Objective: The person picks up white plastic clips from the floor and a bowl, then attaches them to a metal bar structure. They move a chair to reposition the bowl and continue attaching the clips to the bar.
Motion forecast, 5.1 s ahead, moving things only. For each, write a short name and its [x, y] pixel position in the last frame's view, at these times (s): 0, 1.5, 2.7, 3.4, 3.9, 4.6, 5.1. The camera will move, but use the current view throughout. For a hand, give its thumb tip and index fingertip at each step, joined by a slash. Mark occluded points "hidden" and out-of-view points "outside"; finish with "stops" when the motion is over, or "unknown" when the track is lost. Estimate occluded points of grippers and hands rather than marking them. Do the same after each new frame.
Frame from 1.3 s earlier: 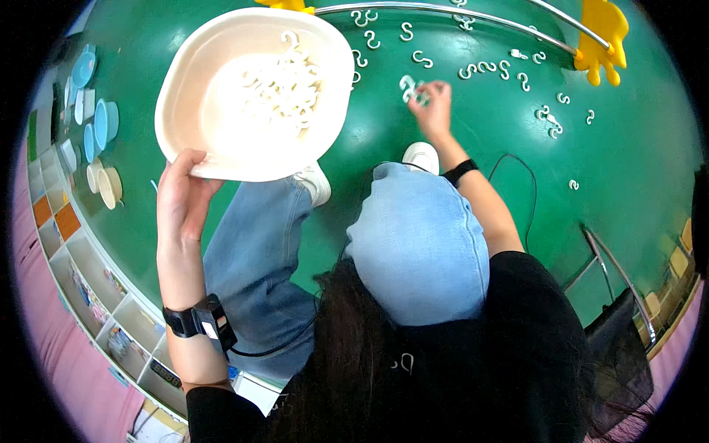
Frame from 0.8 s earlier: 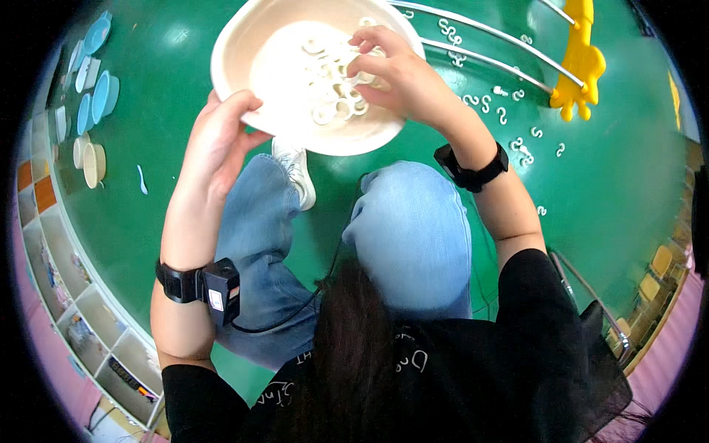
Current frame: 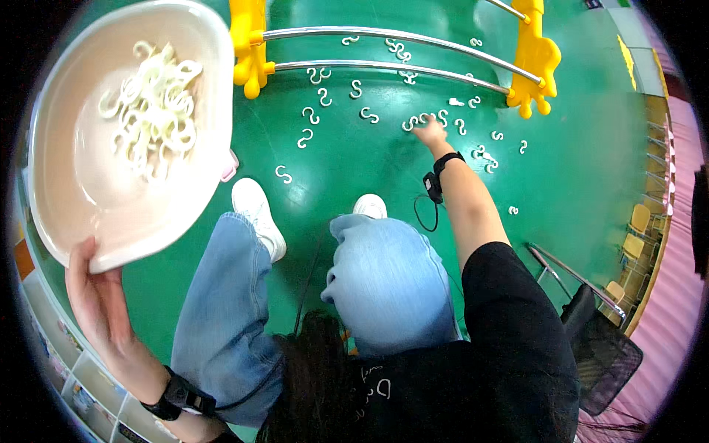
cream plastic basin: [131, 133] [190, 146] [236, 150] [204, 153] [218, 118] [189, 170] [194, 98]
small wooden chair: hidden hidden hidden [359, 312] [359, 312] [384, 319] [394, 312]
bunch of white S-hooks: [423, 120] [377, 112] [343, 91] hidden hidden hidden hidden
white S-hook: [369, 115] [367, 111] [328, 83] hidden hidden hidden hidden
left hand: [84, 239]/[85, 221] [124, 218]/[129, 205] [191, 192]/[183, 171] [168, 190]/[173, 167] [169, 147]/[153, 139] [139, 195]/[135, 164] [157, 131]/[135, 124]
right hand: [411, 133]/[424, 116] [374, 120]/[378, 106] [326, 104]/[324, 74] [370, 162]/[345, 147] [352, 311]/[356, 296] [366, 331]/[375, 330] [355, 335]/[364, 334]

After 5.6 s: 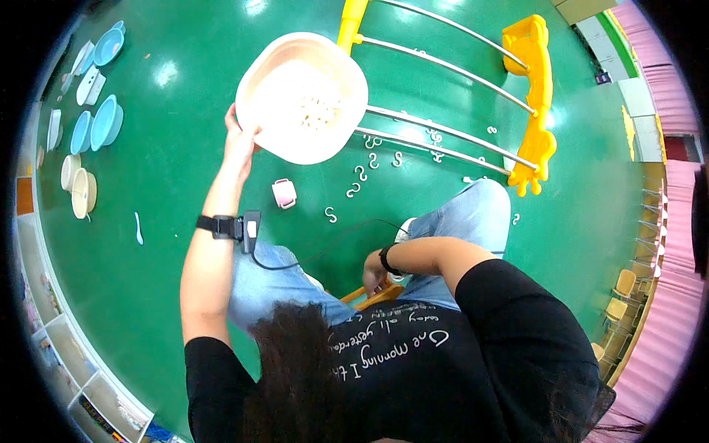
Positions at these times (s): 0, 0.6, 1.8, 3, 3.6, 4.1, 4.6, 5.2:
cream plastic basin: [301, 99] [269, 96] [353, 122] [351, 110] [366, 116] [368, 111] [374, 112] [376, 118]
small wooden chair: [371, 295] [403, 320] stops
white S-hook: [515, 218] [515, 218] [515, 218] [515, 218] [509, 223] [480, 226] [480, 226] [488, 225]
white S-hook: [516, 219] [516, 219] [516, 219] [516, 219] [516, 219] [516, 219] [513, 261] [526, 207]
left hand: [259, 125]/[237, 105] [234, 127]/[222, 112] [327, 112]/[320, 106] [322, 107]/[323, 105] [342, 121]/[342, 117] [345, 119]/[343, 113] [351, 119]/[348, 113] [351, 119]/[346, 113]
right hand: [368, 298]/[376, 298] [498, 184]/[485, 176] [460, 222]/[478, 209] [489, 219]/[493, 221] [497, 223]/[505, 223] [480, 238]/[485, 236] [485, 267]/[489, 274] [473, 222]/[494, 219]

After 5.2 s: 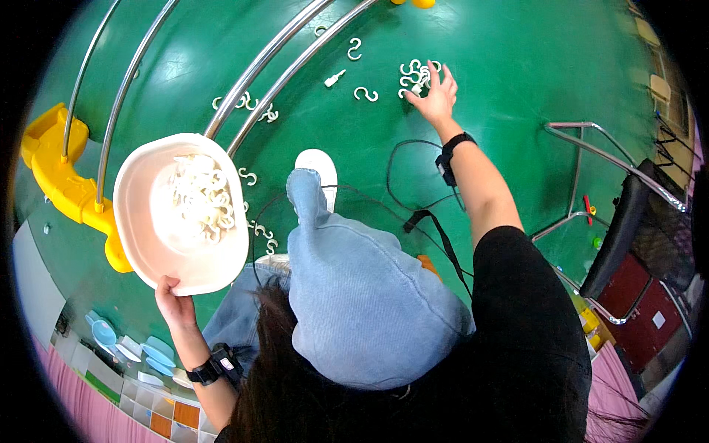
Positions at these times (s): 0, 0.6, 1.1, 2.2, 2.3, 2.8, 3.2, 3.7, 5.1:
cream plastic basin: [181, 214] [198, 221] [206, 220] [201, 217] [203, 218] [209, 212] [209, 211] [209, 210] [186, 209]
white S-hook: [419, 71] [417, 85] [391, 94] hidden hidden hidden hidden hidden hidden
white S-hook: [432, 70] [431, 85] [396, 94] hidden hidden hidden hidden hidden hidden
white S-hook: [427, 78] [417, 91] [387, 100] hidden hidden hidden hidden hidden hidden
cluster of white hooks and clip: [412, 83] [405, 96] [372, 109] hidden hidden hidden hidden hidden hidden
white plastic clip: [333, 79] [333, 79] [333, 79] [333, 79] [333, 79] [333, 79] [335, 93] [348, 104] hidden
white S-hook: [354, 49] [354, 49] [354, 49] [354, 49] [354, 49] [358, 45] [343, 73] [353, 98] hidden
left hand: [173, 280]/[170, 260] [179, 282]/[176, 269] [185, 282]/[175, 261] [188, 274]/[177, 250] [187, 275]/[177, 252] [188, 277]/[179, 254] [187, 274]/[177, 251] [188, 273]/[177, 250] [174, 278]/[171, 257]
right hand: [408, 94]/[430, 63] [412, 106]/[407, 88] [386, 111]/[389, 93] [237, 181]/[220, 176] [250, 142]/[240, 133] [362, 92]/[347, 48] [366, 109]/[338, 89] [364, 112]/[354, 103] [340, 87]/[336, 70]

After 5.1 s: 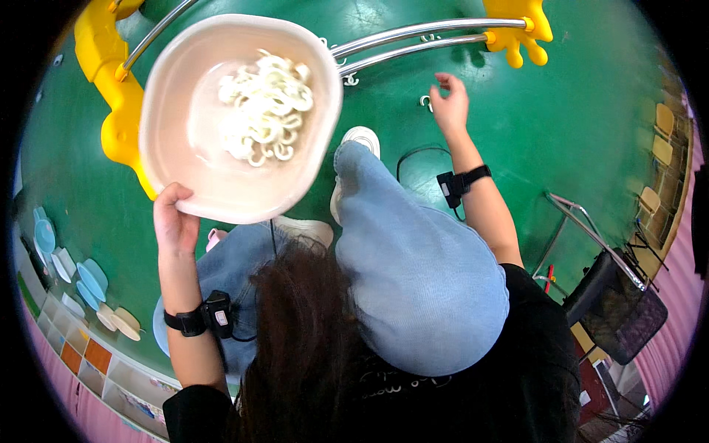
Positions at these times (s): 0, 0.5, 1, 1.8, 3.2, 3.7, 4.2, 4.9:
cream plastic basin: [240, 119] [215, 114] [221, 119] [213, 121] [221, 128] stops
white S-hook: [425, 103] [415, 85] [417, 64] hidden [395, 79] [344, 57] hidden hidden
white S-hook: [430, 38] [430, 38] [426, 36] [420, 34] [393, 68] [339, 27] hidden hidden
right hand: [431, 91]/[435, 76] [414, 90]/[415, 77] [413, 67]/[425, 53] [410, 57]/[419, 29] [396, 80]/[400, 75] [340, 59]/[348, 48] [249, 134]/[233, 128] [355, 97]/[353, 70]

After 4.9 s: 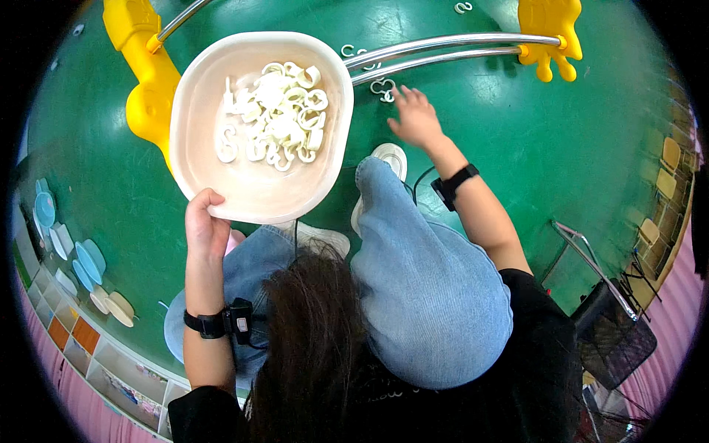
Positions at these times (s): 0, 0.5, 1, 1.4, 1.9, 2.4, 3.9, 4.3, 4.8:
cream plastic basin: [260, 126] [256, 128] [244, 122] [248, 120] [248, 119] [250, 120] [263, 125] [202, 114] [205, 113]
handful of white S-hooks: [374, 75] [372, 68] [366, 61] [396, 81] [413, 112] [418, 115] hidden hidden hidden
left hand: [217, 196]/[219, 172] [214, 196]/[218, 173] [214, 196]/[215, 172] [216, 195]/[215, 172] [215, 193]/[214, 170] [216, 193]/[214, 168] [214, 194]/[211, 169] [177, 191]/[176, 169] [186, 190]/[183, 165]
right hand: [392, 114]/[394, 87] [365, 109]/[358, 70] [365, 91]/[351, 69] [389, 111]/[385, 86] [402, 121]/[408, 103] [407, 124]/[414, 111] [384, 78]/[385, 68] [419, 141]/[429, 131] [329, 143]/[322, 134]

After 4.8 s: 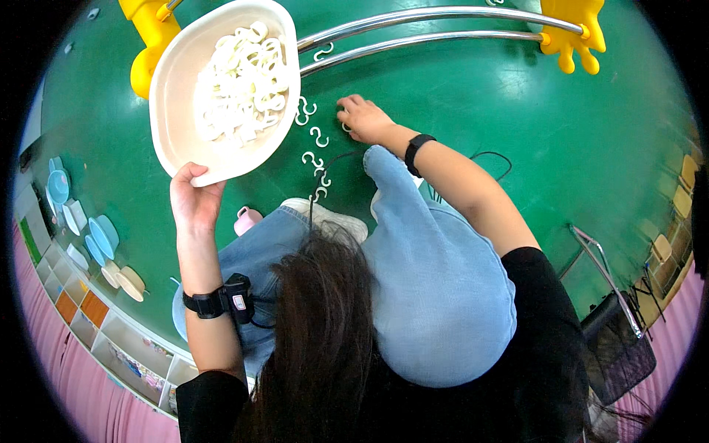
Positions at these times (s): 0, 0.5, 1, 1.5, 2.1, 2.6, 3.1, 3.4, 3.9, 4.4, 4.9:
cream plastic basin: [225, 91] [224, 103] [195, 122] [195, 101] [143, 62] [120, 118] [106, 218] [109, 260] [118, 307] [149, 280] [127, 297]
white S-hook: [345, 120] [326, 119] [346, 115] [368, 111] hidden hidden hidden hidden hidden hidden hidden
pair of white S-hooks: [305, 111] [305, 111] [303, 118] [361, 116] hidden hidden hidden hidden hidden hidden hidden
several white S-hooks: [316, 161] [316, 161] [316, 161] [316, 161] [316, 161] [316, 161] [316, 161] [316, 161] [338, 145] [342, 172] [344, 159]
left hand: [202, 167]/[200, 142] [195, 180]/[195, 154] [181, 196]/[180, 168] [180, 182]/[180, 149] [164, 140]/[173, 90] [153, 191]/[149, 137] [93, 305]/[82, 276] [104, 319]/[92, 287] [116, 328]/[110, 313] [119, 325]/[115, 302] [112, 323]/[106, 303]
right hand: [351, 127]/[345, 117] [334, 125]/[325, 120] [318, 128]/[312, 126] [369, 119]/[361, 105] unknown

